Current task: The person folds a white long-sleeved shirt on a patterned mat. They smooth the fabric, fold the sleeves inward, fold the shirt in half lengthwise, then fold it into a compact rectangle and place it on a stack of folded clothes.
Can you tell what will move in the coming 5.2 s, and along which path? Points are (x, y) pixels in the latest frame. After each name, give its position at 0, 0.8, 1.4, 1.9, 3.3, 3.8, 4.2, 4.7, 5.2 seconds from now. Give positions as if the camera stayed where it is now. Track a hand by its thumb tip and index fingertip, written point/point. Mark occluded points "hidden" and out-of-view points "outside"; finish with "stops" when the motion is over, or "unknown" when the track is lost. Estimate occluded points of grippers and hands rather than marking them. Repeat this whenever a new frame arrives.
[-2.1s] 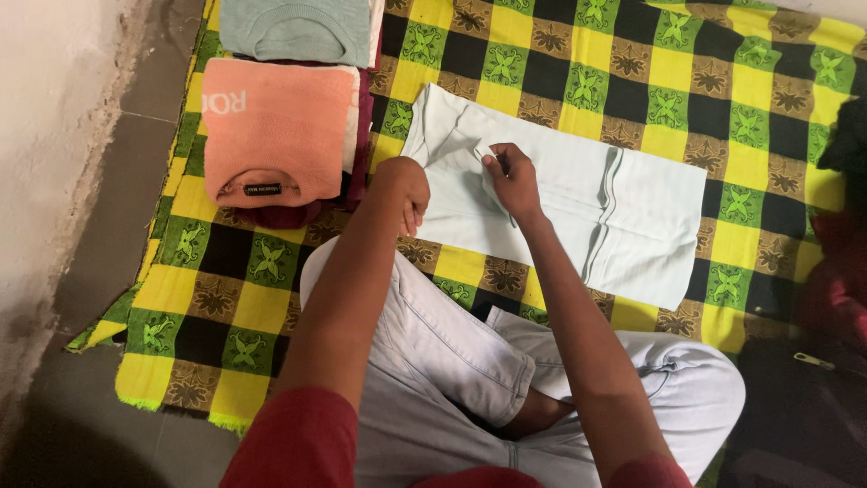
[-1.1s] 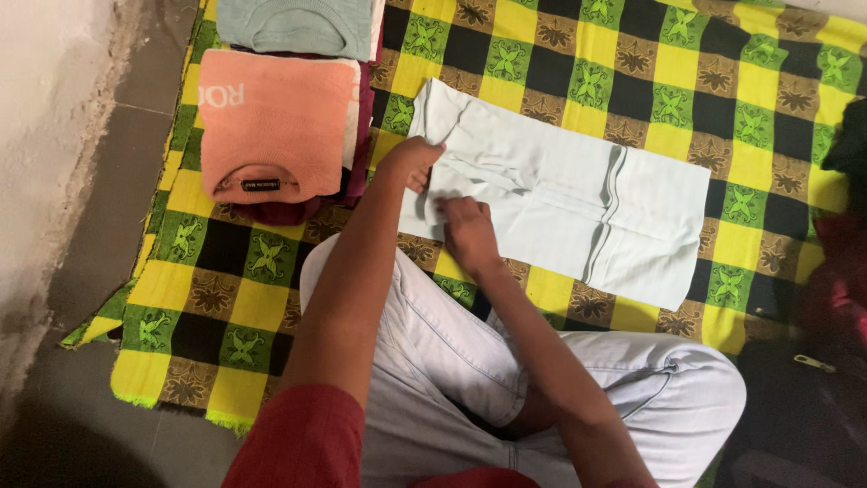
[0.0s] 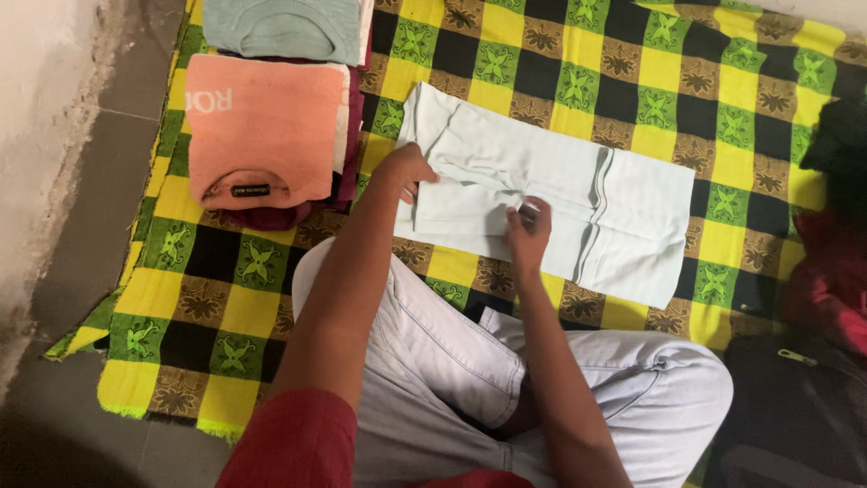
left hand: (436, 180)/(422, 168) (432, 183)/(433, 165) (422, 167)/(423, 157) (441, 175)/(442, 168) (431, 159)/(427, 153) (430, 167)/(423, 164) (429, 163)/(419, 159) (424, 161)/(418, 156) (408, 179)/(399, 170)
right hand: (510, 211)/(524, 200) (504, 215)/(520, 194) (521, 214)/(533, 200) (515, 205)/(521, 201) (521, 200)/(529, 200) (520, 200)/(528, 201) (521, 199)/(530, 200) (499, 213)/(512, 198) (430, 246)/(430, 234)

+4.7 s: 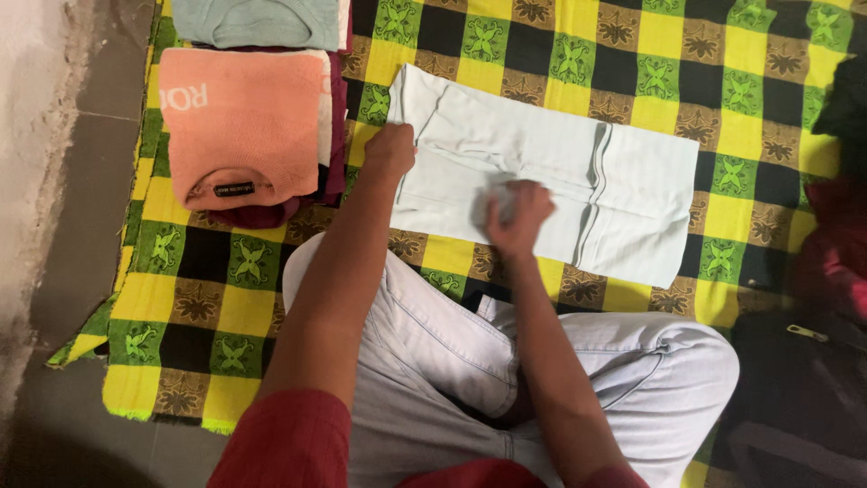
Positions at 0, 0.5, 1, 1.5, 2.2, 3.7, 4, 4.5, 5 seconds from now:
left hand: (413, 150)/(406, 144) (397, 170)/(387, 160) (392, 150)/(391, 151) (397, 153)/(396, 150) (413, 140)/(419, 129) (425, 188)/(425, 171) (415, 133)/(421, 134) (403, 68)/(403, 73) (418, 71)/(403, 64)
right hand: (491, 203)/(505, 187) (420, 240)/(420, 228) (422, 242)/(418, 228) (427, 235)/(425, 217) (489, 185)/(511, 169) (498, 213)/(491, 203) (495, 222)/(492, 202) (448, 224)/(458, 194) (451, 218)/(451, 206)

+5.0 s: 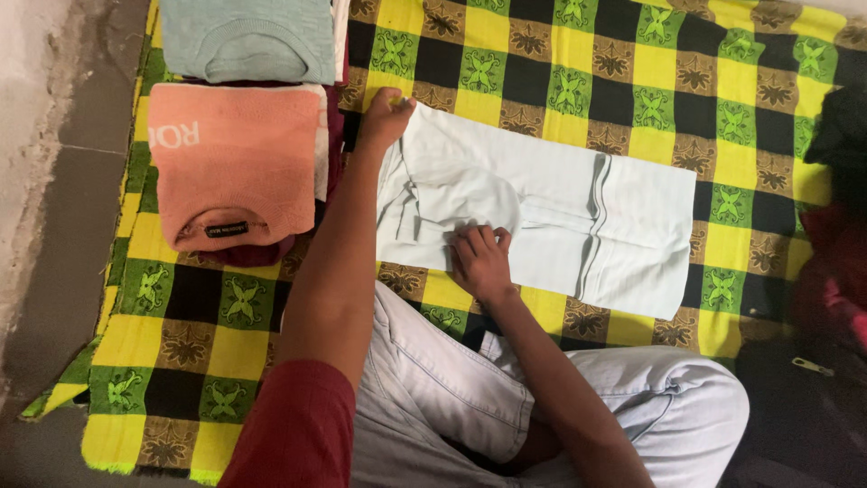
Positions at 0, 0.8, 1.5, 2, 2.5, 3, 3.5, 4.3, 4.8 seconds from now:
left hand: (414, 101)/(398, 93) (406, 108)/(392, 94) (440, 223)/(428, 230) (449, 200)/(438, 194) (419, 217)/(428, 206) (433, 229)/(422, 229) (422, 214)/(432, 199) (440, 136)/(429, 143) (444, 141)/(432, 158)
right hand: (454, 253)/(454, 240) (473, 252)/(476, 244) (511, 240)/(524, 227) (521, 247)/(521, 227) (515, 228)/(512, 215) (506, 227)/(507, 214) (507, 215)/(510, 209) (521, 181)/(517, 187) (520, 175)/(517, 184)

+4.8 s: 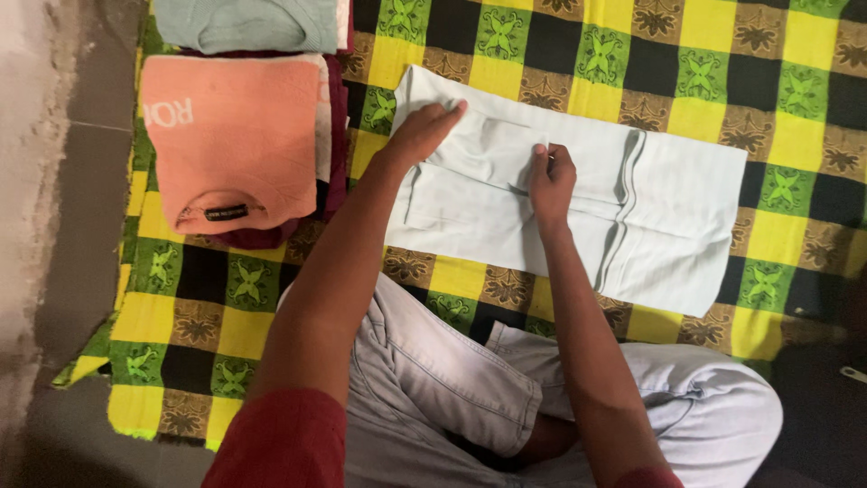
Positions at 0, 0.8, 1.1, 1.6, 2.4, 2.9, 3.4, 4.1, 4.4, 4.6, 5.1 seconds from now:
left hand: (458, 108)/(445, 127) (453, 127)/(446, 110) (457, 147)/(457, 111) (416, 157)/(447, 110) (422, 141)/(440, 113) (447, 135)/(428, 136) (452, 113)/(441, 116) (458, 119)/(461, 112) (444, 124)/(456, 111) (451, 121)/(456, 102) (438, 168)/(444, 145)
right hand: (541, 148)/(537, 158) (528, 160)/(527, 148) (516, 177)/(530, 143) (526, 186)/(533, 137) (532, 186)/(534, 139) (524, 178)/(532, 138) (527, 174)/(535, 138) (529, 170)/(540, 134) (530, 168)/(539, 131) (538, 165)/(548, 136) (535, 194)/(548, 167)

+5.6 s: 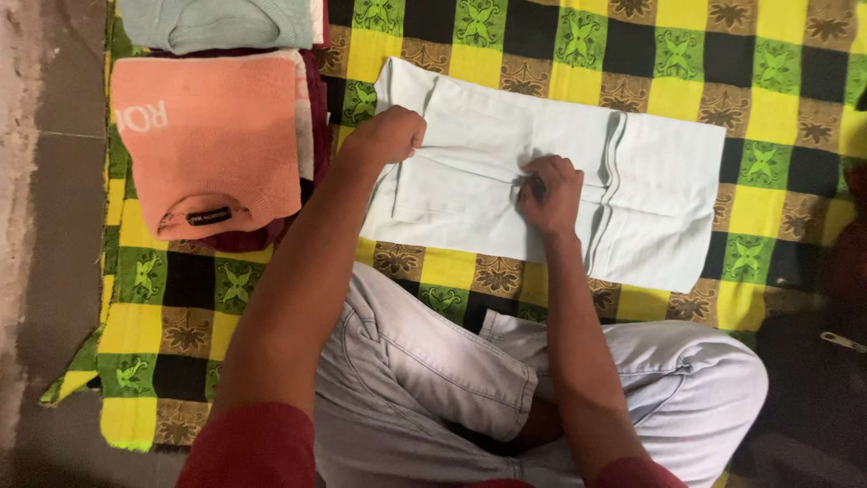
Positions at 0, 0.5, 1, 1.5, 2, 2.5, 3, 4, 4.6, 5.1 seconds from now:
white long-sleeved shirt: (545, 174) (545, 173) (548, 173) (550, 173) (547, 167) (539, 171) (539, 171) (509, 179) (512, 177) (526, 181)
left hand: (411, 154)/(413, 145) (404, 152)/(414, 144) (383, 119)/(387, 113) (401, 80)/(404, 80) (387, 97)/(363, 86) (467, 134)/(455, 80) (571, 224)/(575, 180) (625, 279)/(666, 189) (641, 230)/(651, 157) (651, 285)/(665, 201)
right hand: (529, 188)/(526, 171) (525, 193)/(533, 168) (526, 187)/(525, 177) (527, 187)/(525, 178) (497, 180)/(515, 139) (532, 184)/(560, 144) (704, 284)/(720, 297) (668, 311)/(682, 312) (672, 309)/(684, 306) (684, 303)/(701, 309)

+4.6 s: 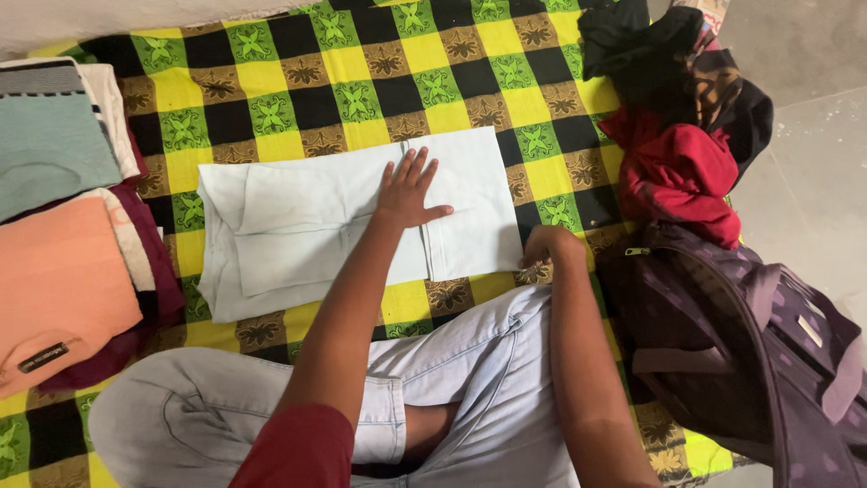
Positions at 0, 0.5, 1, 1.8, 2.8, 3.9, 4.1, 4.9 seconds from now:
white long-sleeved shirt: (363, 221) (369, 218) (370, 221) (366, 212) (376, 207) (362, 220) (367, 221) (344, 225)
left hand: (452, 214)/(433, 160) (470, 250)/(446, 184) (482, 286)/(473, 213) (521, 248)/(516, 212) (516, 226)/(512, 190) (382, 266)/(396, 250) (361, 271)/(373, 267) (270, 307)/(281, 310)
right hand: (522, 269)/(533, 263) (520, 258)/(540, 258) (528, 266)/(540, 261) (504, 169)/(503, 150) (499, 117)/(493, 108) (375, 142)/(364, 127) (359, 155)/(366, 135) (268, 166)/(279, 159)

